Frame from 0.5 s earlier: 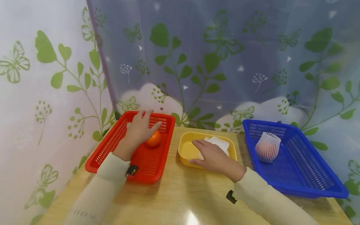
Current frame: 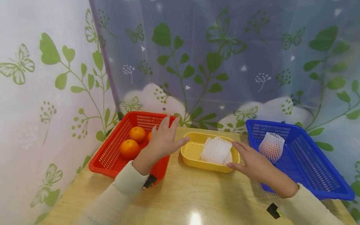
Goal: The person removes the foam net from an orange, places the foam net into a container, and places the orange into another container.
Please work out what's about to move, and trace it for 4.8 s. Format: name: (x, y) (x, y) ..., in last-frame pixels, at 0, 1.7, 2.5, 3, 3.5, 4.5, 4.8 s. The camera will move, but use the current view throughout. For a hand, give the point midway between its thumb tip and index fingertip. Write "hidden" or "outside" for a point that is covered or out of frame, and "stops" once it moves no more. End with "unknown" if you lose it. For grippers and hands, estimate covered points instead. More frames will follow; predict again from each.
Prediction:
orange: (270, 151) (270, 151) (270, 153) (272, 155) (268, 155) (260, 154) (244, 157)
white foam net: (272, 147) (272, 147) (271, 148) (272, 151) (270, 152) (263, 153) (249, 156)
left hand: (185, 126) (260, 163) (264, 174) (265, 174) (264, 173) (240, 144) (232, 145)

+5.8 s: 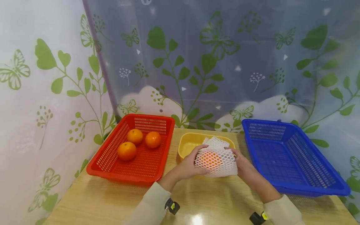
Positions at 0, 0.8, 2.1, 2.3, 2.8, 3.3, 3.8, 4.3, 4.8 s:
orange: (210, 162) (208, 172) (205, 189) (204, 190) stops
white foam net: (217, 162) (210, 180) (204, 192) (203, 193) (202, 191) stops
left hand: (208, 156) (203, 157) (204, 181) (203, 182) (201, 179) (198, 176) stops
right hand: (225, 149) (208, 165) (204, 185) (204, 185) (204, 176) (203, 175) (204, 174) (202, 175) (201, 176)

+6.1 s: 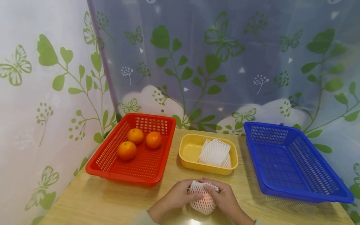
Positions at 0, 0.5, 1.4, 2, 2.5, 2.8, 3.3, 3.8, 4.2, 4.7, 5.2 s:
white foam net: (203, 196) (204, 198) (204, 191) (205, 192) (205, 191) (206, 192) (207, 194) (208, 192) stops
left hand: (203, 185) (203, 186) (198, 178) (202, 183) (202, 185) (202, 185) (200, 183) (202, 183) (205, 183) (204, 183) (202, 185)

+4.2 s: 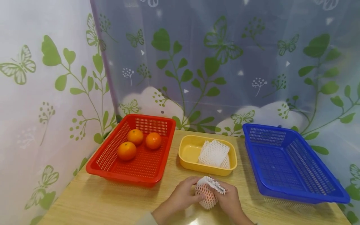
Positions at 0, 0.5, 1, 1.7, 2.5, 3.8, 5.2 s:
left hand: (204, 183) (203, 183) (201, 186) (203, 183) (202, 184) (203, 182) (199, 178)

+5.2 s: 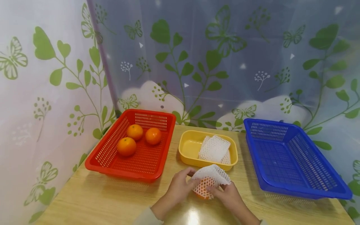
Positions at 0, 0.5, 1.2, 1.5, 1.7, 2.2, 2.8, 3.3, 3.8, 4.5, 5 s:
white foam net: (210, 180) (210, 181) (212, 177) (213, 173) (211, 170) (213, 171) (217, 145) (211, 142) (208, 147) stops
left hand: (200, 173) (204, 179) (203, 177) (201, 178) (202, 175) (209, 178) (207, 181) stops
right hand: (207, 177) (209, 176) (210, 171) (210, 171) (212, 169) (215, 168) (221, 146) (216, 140) (213, 142) (206, 144) (206, 142)

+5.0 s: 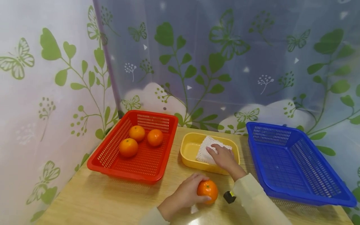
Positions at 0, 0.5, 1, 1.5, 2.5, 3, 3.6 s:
orange: (208, 193) (205, 197) (192, 183) (168, 155) (146, 138) (145, 148) (146, 151)
left hand: (209, 186) (208, 190) (195, 179) (172, 151) (151, 136) (151, 141) (152, 143)
right hand: (208, 145) (204, 141) (188, 142) (168, 149) (165, 154) unknown

